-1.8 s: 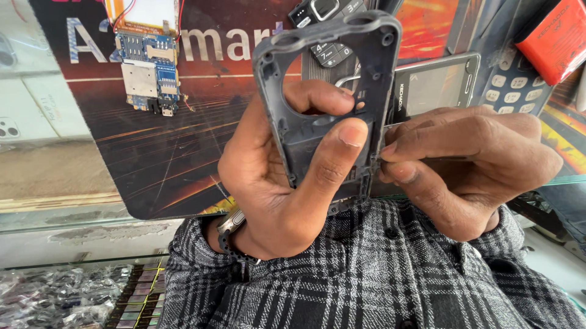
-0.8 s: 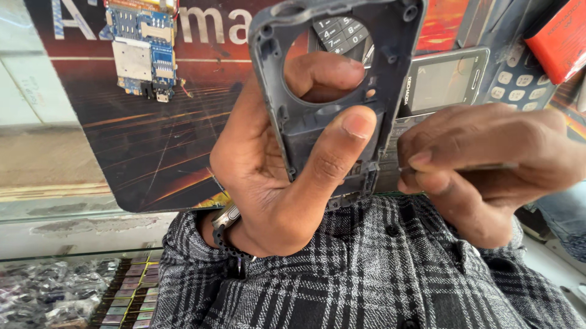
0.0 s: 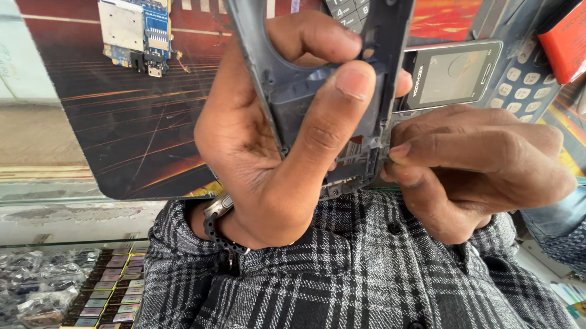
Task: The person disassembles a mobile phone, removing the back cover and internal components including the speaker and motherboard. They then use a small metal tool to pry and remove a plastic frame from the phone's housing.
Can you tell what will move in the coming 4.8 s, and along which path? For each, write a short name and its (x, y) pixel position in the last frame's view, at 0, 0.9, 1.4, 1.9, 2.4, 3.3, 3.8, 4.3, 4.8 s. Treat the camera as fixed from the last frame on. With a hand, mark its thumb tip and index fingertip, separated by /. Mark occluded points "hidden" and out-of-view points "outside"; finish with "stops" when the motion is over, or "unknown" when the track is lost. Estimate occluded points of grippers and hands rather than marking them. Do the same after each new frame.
gray plastic phone housing: (307, 99) (298, 95) (300, 97) (282, 93) (252, 86) (270, 91) (293, 93) (279, 99) (300, 91)
small metal blade tool: (386, 159) hidden hidden hidden (436, 160) (408, 197) (446, 194) (395, 179) (407, 202)
left hand: (352, 86)/(344, 57) (345, 83)/(342, 45) (339, 87)/(340, 42) (298, 93)/(311, 38) (226, 106)/(258, 37) (234, 128)/(289, 71) (255, 128)/(316, 71) (234, 120)/(301, 62) (311, 137)/(294, 55)
right hand: (405, 156)/(419, 145) (397, 162)/(404, 156) (396, 167)/(401, 159) (400, 173)/(400, 166) (409, 172)/(400, 157) (395, 194)/(354, 175) (413, 179)/(378, 192) (432, 176)/(393, 186) (381, 178)/(356, 155)

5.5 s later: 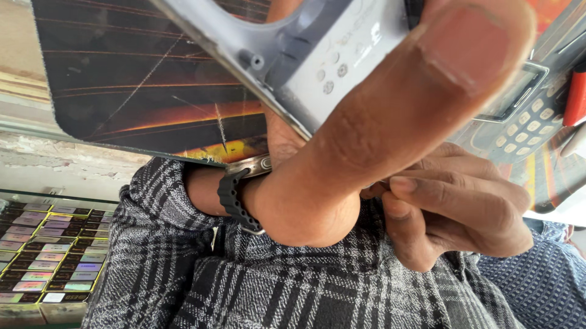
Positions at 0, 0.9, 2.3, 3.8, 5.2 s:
gray plastic phone housing: (343, 50) (335, 59) (339, 61) (281, 127) hidden
small metal blade tool: hidden (424, 195) (412, 183) (425, 176) (441, 177)
left hand: (381, 142)/(374, 93) (385, 124)/(406, 59) (379, 125)/(367, 102) (327, 153)/(343, 153) unknown
right hand: (407, 188)/(428, 182) (406, 189)/(409, 173) (400, 183)/(401, 173) (410, 176)/(421, 154) (420, 179)/(425, 156)

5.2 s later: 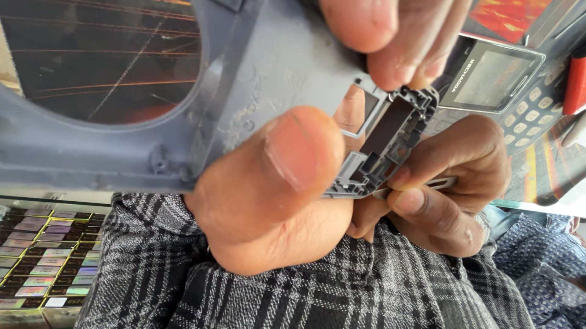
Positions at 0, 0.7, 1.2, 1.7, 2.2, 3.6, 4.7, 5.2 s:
small metal blade tool: (432, 184) (435, 191) (435, 195) (430, 192) (427, 192) hidden hidden hidden
right hand: (411, 186)/(416, 163) (414, 190)/(424, 167) (410, 189)/(421, 168) (410, 187)/(421, 162) (406, 184)/(422, 162) (386, 204)/(405, 185) (402, 209)/(418, 174) (428, 194)/(456, 171)

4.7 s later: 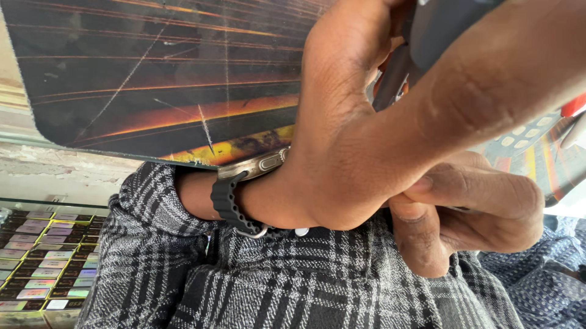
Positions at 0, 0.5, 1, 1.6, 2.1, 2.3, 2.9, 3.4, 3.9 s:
right hand: (406, 203)/(422, 166) (432, 186)/(460, 162) (335, 167)/(336, 144) outside (108, 118)/(93, 100) (130, 21)/outside unknown

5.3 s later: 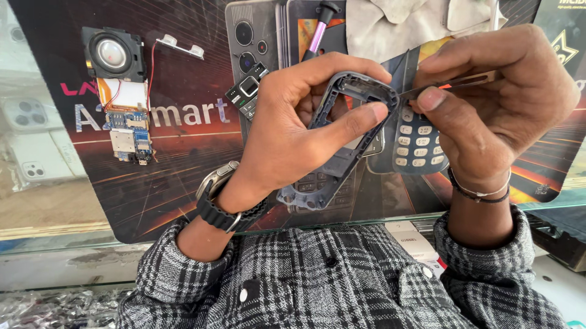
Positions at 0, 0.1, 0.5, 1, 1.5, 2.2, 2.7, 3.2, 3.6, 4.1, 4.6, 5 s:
gray plastic phone housing: (341, 157) (340, 156) (341, 156) (334, 143) (337, 144) (336, 144) (331, 137) (331, 139) (332, 139) (330, 135) (322, 129) (323, 130)
small metal blade tool: (451, 83) (448, 83) (445, 82) (438, 81) (432, 88) (420, 91) (407, 96) (415, 91) (413, 92) (406, 93) (358, 111) (358, 112)
left hand: (380, 112)/(377, 91) (380, 112)/(377, 90) (379, 111)/(376, 91) (363, 94)/(364, 65) (367, 89)/(362, 63) (359, 88)/(354, 61) (353, 80)/(350, 64) (357, 85)/(351, 67) (357, 82)/(351, 68) (349, 81)/(345, 62) (337, 67)/(329, 68) (337, 68)/(327, 81)
right hand: (431, 78)/(452, 65) (430, 82)/(450, 66) (429, 82)/(448, 65) (422, 81)/(436, 66) (410, 89)/(416, 81) (403, 90)/(403, 80) (390, 87)/(391, 82) (397, 93)/(402, 85) (393, 86)/(399, 83) (390, 89)/(393, 85) (373, 100)/(376, 93) (376, 99)/(376, 93)

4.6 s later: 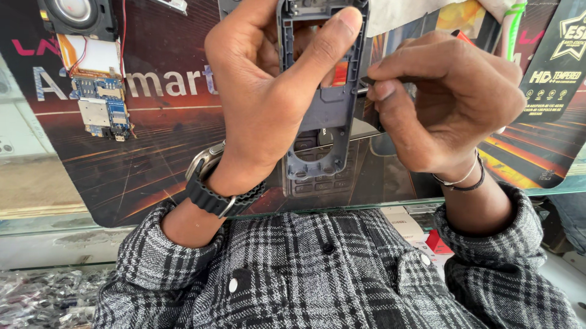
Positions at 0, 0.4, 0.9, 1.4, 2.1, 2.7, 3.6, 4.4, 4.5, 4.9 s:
gray plastic phone housing: (326, 102) (328, 104) (331, 105) (329, 106) (326, 104) (321, 103) (312, 95) (325, 90) (327, 89) (329, 100)
small metal blade tool: (368, 81) (368, 82) (410, 73) (407, 72) (402, 84) (399, 85) (348, 97) (401, 79) (405, 78) (407, 77)
left hand: (347, 24)/(337, 26) (346, 26)/(334, 43) (348, 28)/(337, 43) (349, 29)/(339, 45) (341, 23)/(329, 47) (332, 21)/(321, 49) (310, 20)/(291, 60) (345, 28)/(343, 61) (348, 31)/(344, 64) (354, 43)/(336, 60)
right hand: (387, 68)/(390, 59) (390, 67)/(391, 60) (394, 63)/(392, 57) (388, 63)/(390, 58) (385, 72)/(388, 68) (377, 77)/(382, 75) (369, 86)/(367, 85) (382, 73)/(386, 69) (385, 74)/(390, 68) (387, 75)/(396, 69)

